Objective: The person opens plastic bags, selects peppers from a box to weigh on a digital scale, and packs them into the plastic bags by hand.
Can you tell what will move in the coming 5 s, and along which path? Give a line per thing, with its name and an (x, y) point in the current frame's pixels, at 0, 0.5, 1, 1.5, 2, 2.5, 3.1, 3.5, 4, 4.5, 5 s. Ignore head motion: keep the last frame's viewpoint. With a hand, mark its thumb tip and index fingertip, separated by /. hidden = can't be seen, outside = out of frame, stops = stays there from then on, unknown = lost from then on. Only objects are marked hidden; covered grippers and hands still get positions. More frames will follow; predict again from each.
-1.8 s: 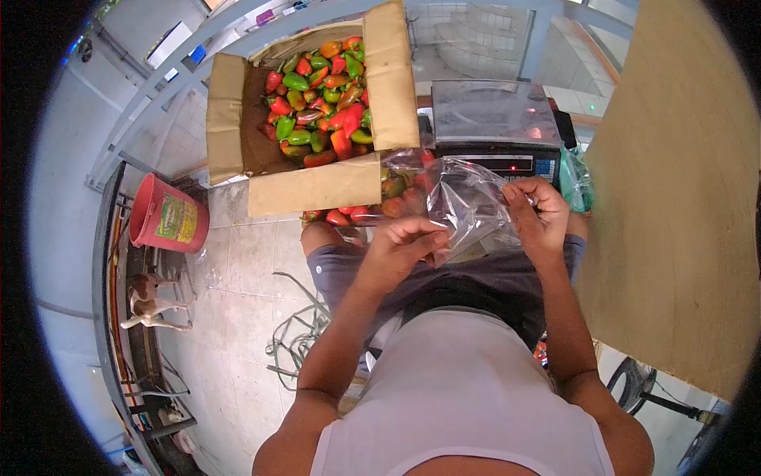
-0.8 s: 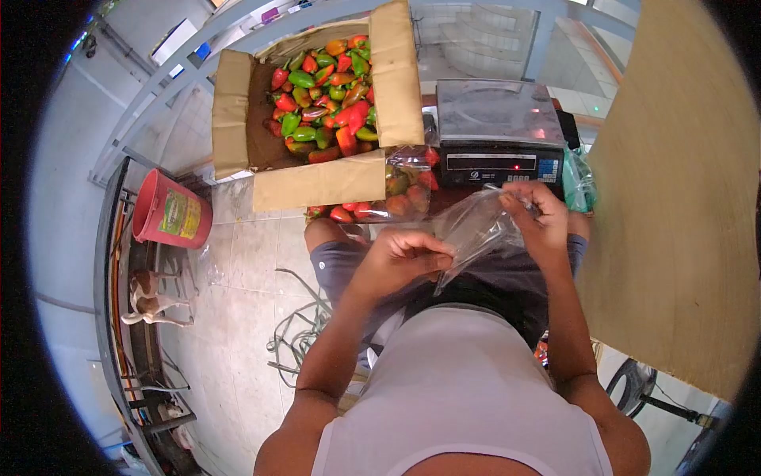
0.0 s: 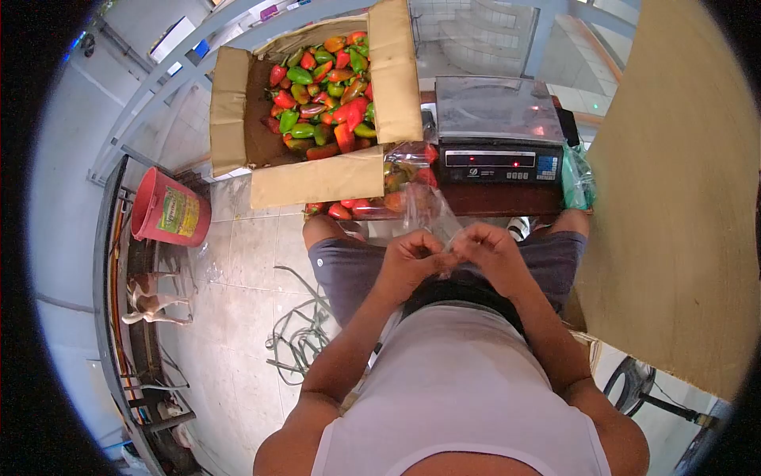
clear plastic bag: (430, 217) (459, 210) (457, 230) (454, 224) (464, 228) (458, 221) (530, 210) (534, 208) (531, 208) (532, 197) (532, 187)
pair of red peppers: (350, 113) (350, 113) (350, 113) (350, 113) (350, 113) (350, 113) (350, 113) (345, 116) (342, 130) (389, 77) (496, 120)
green and orange-brown peppers: hidden hidden hidden hidden hidden hidden hidden hidden hidden (365, 48) (505, 94)
left hand: (447, 254)/(436, 256) (447, 251)/(439, 248) (433, 235)/(428, 225) (432, 229)/(427, 215) (441, 234)/(439, 222) (441, 230)/(443, 225) (341, 109)/(342, 96) (364, 114)/(353, 117) (351, 118)/(332, 79) (386, 101)/(378, 37) (503, 122)/(504, 83)
right hand: (461, 245)/(458, 246) (490, 224)/(500, 221) (478, 232)/(479, 213) (485, 218)/(488, 199) (479, 216)/(486, 203) (483, 238)/(471, 223) (545, 230)/(549, 214) (545, 227)/(550, 215) (548, 227)/(553, 214) (553, 218)/(557, 203) (551, 206)/(551, 194)

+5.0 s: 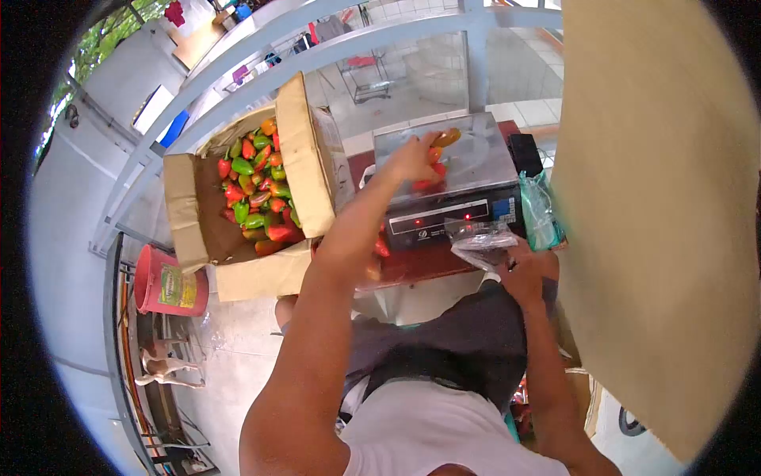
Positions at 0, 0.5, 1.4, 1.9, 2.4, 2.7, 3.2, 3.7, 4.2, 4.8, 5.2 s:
pair of red peppers: (430, 178) (438, 174) (426, 162) (426, 162) (426, 162) (426, 162) (426, 162) (426, 162) (426, 162) (435, 165) (474, 245)
long red pepper: hidden hidden hidden hidden (305, 185) (425, 185) (424, 186) (429, 185) (476, 256) (469, 261) hidden
left hand: (439, 178)/(436, 132) (449, 166)/(441, 134) (291, 268)/(298, 256) (249, 221)/(254, 207) (294, 211)/(287, 177) (413, 190)/(413, 178) (414, 181)/(414, 166) (417, 188)/(416, 174) (461, 259)/(466, 246) (433, 181)/(423, 161) (470, 252)/(481, 240)
right hand: (505, 259)/(505, 246) (503, 260)/(500, 243) (496, 259)/(497, 249) (497, 255)/(504, 244) (494, 254)/(496, 245) (489, 257)/(492, 243) (487, 252)/(489, 238) (485, 250)/(491, 241) (482, 265)/(484, 241) (481, 260)/(485, 240) (481, 262)/(489, 236)

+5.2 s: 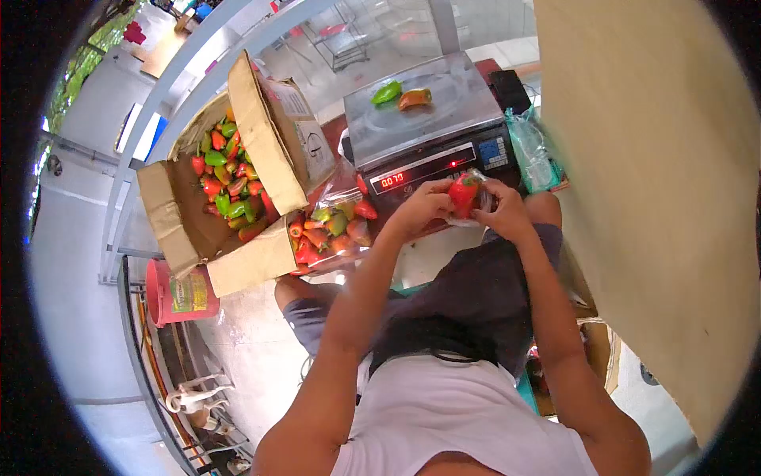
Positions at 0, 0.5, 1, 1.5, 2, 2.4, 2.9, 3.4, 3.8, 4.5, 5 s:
clear plastic bag: (468, 200) (476, 194) (470, 193) (457, 203) (463, 206) (463, 191) (445, 185) (443, 177) (448, 187) (426, 200) (397, 222)
pair of red peppers: (463, 194) (470, 193) (467, 193) (448, 204) (460, 188) (458, 195) (447, 202) (439, 196) (442, 215) (422, 223) (393, 244)
green and orange-brown peppers: (403, 96) (403, 96) (403, 96) (403, 96) (403, 96) (403, 96) (403, 96) (421, 91) (446, 181) (426, 197) (405, 227)
left hand: (459, 203)/(470, 188) (472, 210)/(473, 174) (460, 208)/(447, 196) (444, 221)/(424, 211) (460, 214)/(459, 200) (449, 211)/(440, 197) (410, 191)/(415, 175) (429, 101)/(419, 91) (445, 178)/(446, 160) (400, 189)/(398, 181) (422, 193)/(419, 183)
right hand: (473, 212)/(479, 182) (479, 208)/(481, 175) (478, 207)/(482, 177) (484, 197)/(471, 176) (462, 205)/(470, 164) (461, 209)/(464, 170) (465, 196)/(467, 160) (459, 193)/(461, 140) (457, 189)/(458, 140) (469, 189)/(461, 173) (437, 214)/(428, 131)

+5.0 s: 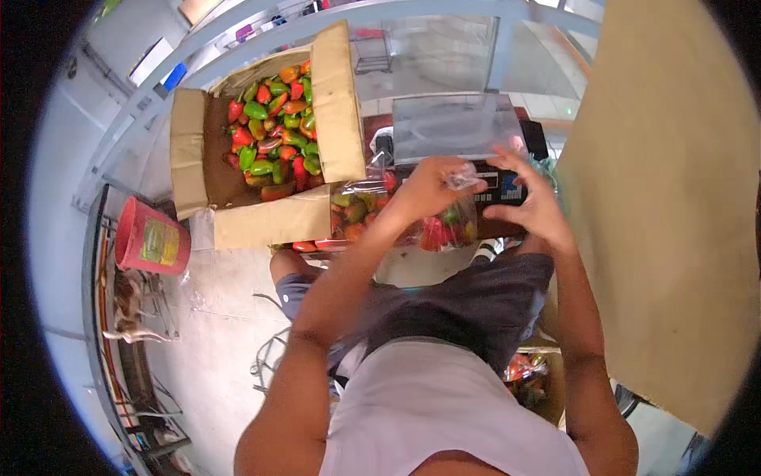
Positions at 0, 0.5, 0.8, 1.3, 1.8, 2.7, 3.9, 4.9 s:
clear plastic bag: (449, 214) (447, 242) (437, 310) (471, 309) (490, 321) (456, 317) (443, 228) (452, 300)
pair of red peppers: (436, 233) (425, 281) (421, 358) (457, 301) (490, 328) (443, 321) hidden (445, 308)
green and orange-brown peppers: (455, 220) (461, 287) (457, 356) (485, 328) hidden hidden (424, 224) hidden
left hand: (480, 195)/(477, 188) (484, 152)/(453, 149) (475, 178)/(452, 164) (419, 312)/(410, 299) (441, 278)/(439, 261) (403, 255)/(408, 243) (460, 247)/(453, 235) (449, 267)/(449, 234)
right hand: (488, 215)/(499, 150) (435, 280)/(421, 268) (434, 347)/(426, 350) (473, 315)/(465, 302) (490, 283)/(491, 270) (462, 269)/(467, 263) (465, 229)/(459, 228) (472, 297)/(477, 283)

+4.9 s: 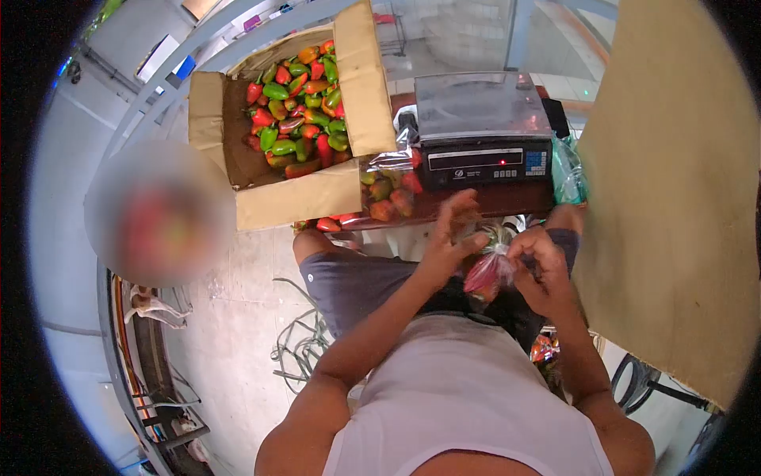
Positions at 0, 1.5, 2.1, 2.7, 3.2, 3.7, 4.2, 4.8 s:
clear plastic bag: (388, 184) (415, 257) (390, 254) (413, 248) (469, 269) (480, 226) (472, 253) (450, 236)
left hand: (485, 237)/(483, 204) (444, 284)/(445, 288) (264, 229)/(281, 232) (459, 280)/(452, 264) (458, 261)/(467, 256) (451, 244)/(458, 228) (461, 270)/(456, 268) (470, 263)/(446, 267)
right hand: (509, 265)/(514, 251) (460, 302)/(453, 265) (502, 244)/(496, 245) (486, 249)/(482, 252) (494, 236)/(494, 227) (486, 239)/(496, 231) (483, 256)/(488, 245) (472, 250)/(473, 252)

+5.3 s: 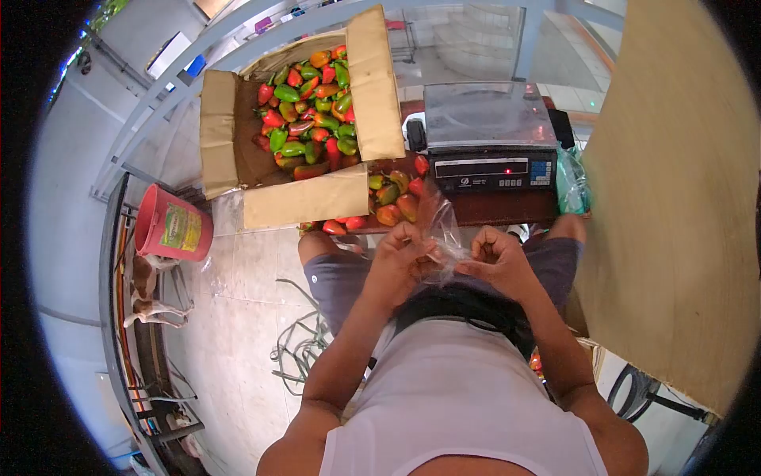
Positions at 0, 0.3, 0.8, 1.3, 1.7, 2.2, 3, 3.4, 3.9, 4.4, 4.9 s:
clear plastic bag: (440, 236) (453, 221) (451, 238) (456, 226) (462, 249) (513, 200) (516, 208) (470, 196) (495, 192) (505, 202) (519, 199)
handful of mixed peppers: hidden hidden hidden hidden hidden (315, 149) (320, 142) (385, 112) (492, 186) (498, 205) (512, 203)
left hand: (431, 238)/(421, 240) (429, 245)/(424, 237) (415, 246)/(411, 235) (431, 260)/(429, 252) (436, 262)/(429, 244) (314, 162)/(318, 144) (325, 142)/(324, 121) (412, 128)/(346, 87) (480, 219)/(505, 199) (481, 217)/(491, 193) (502, 205)/(505, 189)
right hand: (466, 257)/(480, 256) (482, 237)/(498, 228) (485, 245)/(495, 235) (492, 232)/(495, 214) (489, 244)/(487, 226) (541, 217)/(542, 198) (534, 223)/(542, 207) (495, 217)/(494, 187) (503, 204)/(502, 183) (513, 201)/(517, 171) (526, 213)/(525, 184)

